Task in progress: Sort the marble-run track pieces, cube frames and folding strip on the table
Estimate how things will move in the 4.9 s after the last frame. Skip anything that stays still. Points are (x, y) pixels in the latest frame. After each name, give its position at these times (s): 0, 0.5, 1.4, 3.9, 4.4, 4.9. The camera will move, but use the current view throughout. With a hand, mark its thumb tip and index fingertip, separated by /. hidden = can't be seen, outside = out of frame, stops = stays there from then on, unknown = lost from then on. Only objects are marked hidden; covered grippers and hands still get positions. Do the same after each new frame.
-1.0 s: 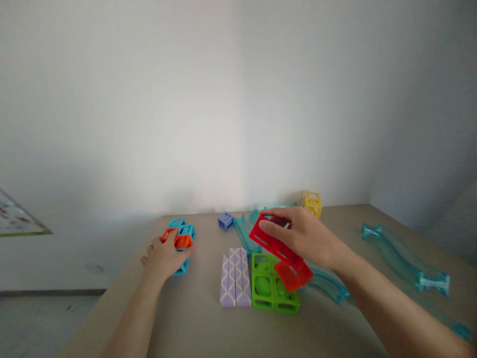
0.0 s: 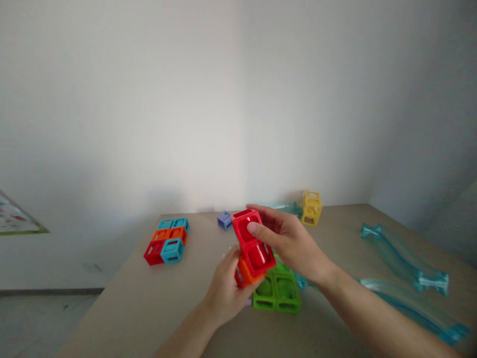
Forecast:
red and orange cube frame group: (253, 249) (241, 254) (237, 248) (189, 234) (187, 232) (196, 223)
left hand: (260, 275)/(254, 250) (235, 255)/(234, 242) (229, 250)/(220, 227) (188, 237)/(175, 235) (186, 234)/(175, 228) (200, 234)/(201, 224)
right hand: (251, 221)/(246, 208) (245, 259)/(240, 241) (256, 231)/(254, 212) unknown

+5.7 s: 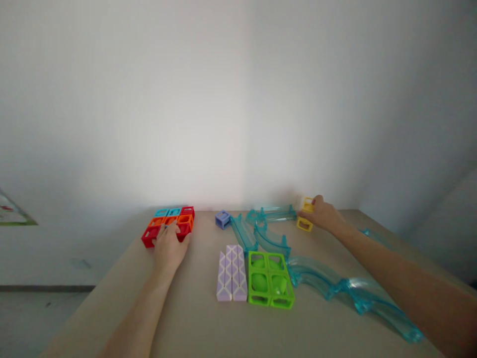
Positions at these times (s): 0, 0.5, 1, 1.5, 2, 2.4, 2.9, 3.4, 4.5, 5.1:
yellow cube frame pair: (307, 205) (275, 197) (213, 254) (223, 268) (224, 278) (227, 271) (236, 266) (196, 232) (225, 274) (233, 285)
yellow cube frame pair: (305, 223) (288, 213) (234, 248) (245, 275) (251, 283) (251, 280) (259, 275) (233, 264) (232, 269) (232, 269)
green cube frame pair: (280, 280) (280, 280) (280, 280) (280, 280) (280, 280) (280, 280) (280, 280) (280, 280) (290, 273) (288, 283)
green cube frame pair: (259, 278) (259, 278) (259, 278) (259, 278) (259, 278) hidden hidden hidden (264, 266) (266, 280)
left hand: (186, 233)/(181, 231) (221, 241)/(214, 224) (217, 237)/(216, 227) (232, 246)/(234, 243) (236, 251)/(242, 252) (236, 249)/(238, 255) (241, 259)/(243, 243) (194, 225)/(195, 216) (214, 262)/(232, 255) (219, 274)/(239, 258)
right hand: (299, 211)/(313, 204) (298, 203)/(308, 208) (259, 264)/(261, 253) (261, 307)/(260, 243) (263, 310)/(258, 247) (261, 309)/(253, 253) (257, 299)/(258, 259) (229, 292)/(236, 254) (278, 291)/(276, 237) (272, 305)/(279, 242)

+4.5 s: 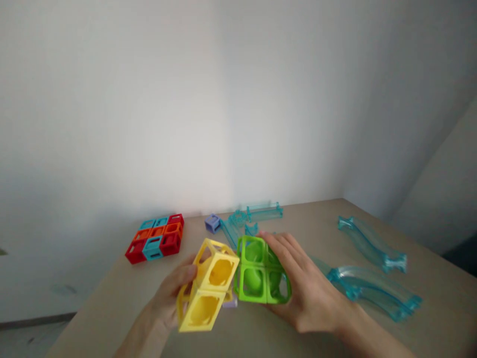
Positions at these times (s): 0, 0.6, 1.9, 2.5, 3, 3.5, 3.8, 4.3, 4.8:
yellow cube frame pair: (209, 285) (216, 296) (242, 279) (221, 284) (160, 265) (110, 296) (113, 269) (102, 289) (102, 289)
yellow cube frame pair: (230, 294) (230, 294) (230, 294) (230, 294) (230, 294) (230, 294) (230, 294) (222, 283) (216, 272)
green cube frame pair: (277, 273) (276, 284) (268, 283) (255, 298) (185, 288) (133, 296) (137, 275) (122, 285) (122, 285)
green cube frame pair: (251, 270) (253, 285) (236, 238) (248, 243) (266, 265) (259, 268) (254, 270) (255, 269) (256, 265)
left hand: (199, 273)/(219, 261) (204, 286)/(226, 264) (237, 276)/(237, 251) (220, 275)/(231, 270) (168, 256)/(179, 247) (127, 282)/(122, 284) (142, 272)/(125, 261) (231, 264)/(225, 247) (210, 257)/(211, 253)
right hand: (268, 292)/(262, 237) (264, 308)/(264, 243) (268, 295)/(268, 251) (254, 317)/(282, 242) (260, 283)/(274, 238) (257, 284)/(256, 248) (255, 284)/(251, 250) (252, 280)/(251, 246) (259, 264)/(256, 248)

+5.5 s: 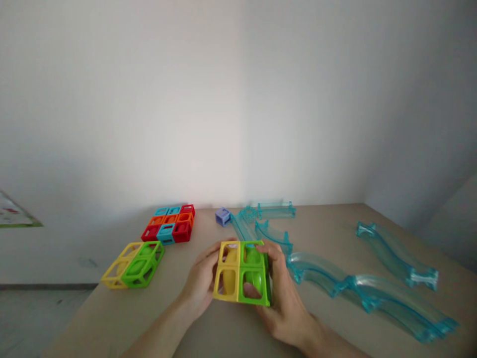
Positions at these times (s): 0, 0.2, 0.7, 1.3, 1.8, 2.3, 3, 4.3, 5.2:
yellow cube frame pair: (122, 266) (122, 266) (122, 266) (122, 266) (122, 266) (122, 266) (117, 250) (122, 247) (122, 247)
yellow cube frame pair: (228, 271) (231, 271) (193, 246) (197, 241) (148, 273) (148, 270) hidden (151, 247) (151, 247)
green cube frame pair: (144, 264) (144, 264) (144, 264) (144, 264) (144, 264) (144, 264) (130, 252) (136, 247) (136, 247)
green cube frame pair: (255, 272) (257, 273) (214, 245) (209, 250) (187, 245) (182, 247) (174, 250) (169, 247) (169, 247)
lilac folding snake strip: (234, 274) (234, 274) (234, 274) (234, 274) (234, 274) (234, 274) (234, 274) (224, 292) (246, 250)
left hand: (228, 249)/(234, 244) (237, 264)/(237, 242) (208, 242)/(202, 220) (210, 253)/(211, 239) (188, 251)/(187, 240) (193, 245)/(193, 230) (180, 235)/(175, 223) (229, 245)/(228, 259) (250, 272)/(250, 261)
right hand: (252, 287)/(258, 252) (253, 287)/(259, 252) (242, 306)/(235, 256) (243, 299)/(234, 286) (245, 288)/(237, 280) (250, 280)/(239, 275) (248, 283)/(237, 277) (234, 304)/(239, 254) (249, 267)/(250, 253)

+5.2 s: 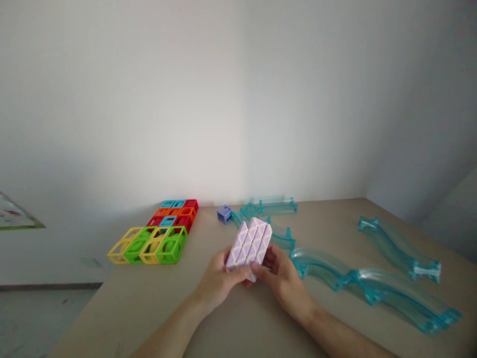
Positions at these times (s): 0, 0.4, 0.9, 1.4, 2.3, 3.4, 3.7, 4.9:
lilac folding snake strip: (250, 247) (251, 243) (246, 252) (253, 261) (251, 257) (247, 278) (246, 279) (243, 267)
left hand: (253, 268)/(253, 258) (250, 260)/(251, 257) (244, 256)/(245, 254) (247, 265)/(244, 257) (248, 262)/(251, 254) (249, 285)/(245, 282) (249, 298)/(245, 286) (242, 268)/(238, 262)
right hand: (253, 263)/(253, 250) (253, 265)/(255, 250) (257, 280)/(255, 267) (246, 286)/(246, 301) (242, 285)/(249, 300) (238, 316)/(249, 324) (240, 317)/(249, 325) (254, 282)/(248, 300)

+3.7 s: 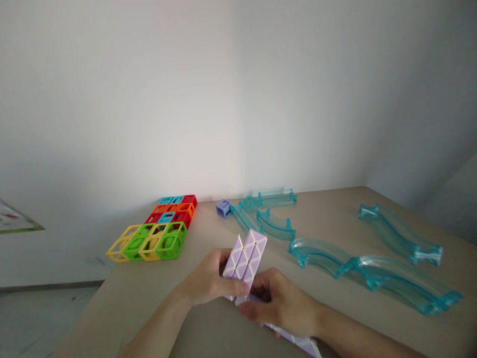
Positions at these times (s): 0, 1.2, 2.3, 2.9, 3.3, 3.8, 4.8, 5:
lilac folding snake strip: (246, 271) (243, 260) (246, 273) (281, 253) (273, 267) (267, 258) (274, 270) (273, 267)
left hand: (250, 290)/(246, 278) (242, 260)/(238, 255) (238, 244)/(237, 250) (237, 247)/(233, 247) (250, 256)/(253, 262) (246, 257)/(249, 255) (244, 251)/(253, 281) (241, 249)/(253, 279)
right hand: (242, 309)/(251, 316) (254, 274)/(249, 291) (249, 274)/(252, 303) (280, 248)/(276, 276) (258, 265)/(266, 273) (273, 248)/(268, 276) (265, 269)/(285, 293) (268, 266)/(288, 288)

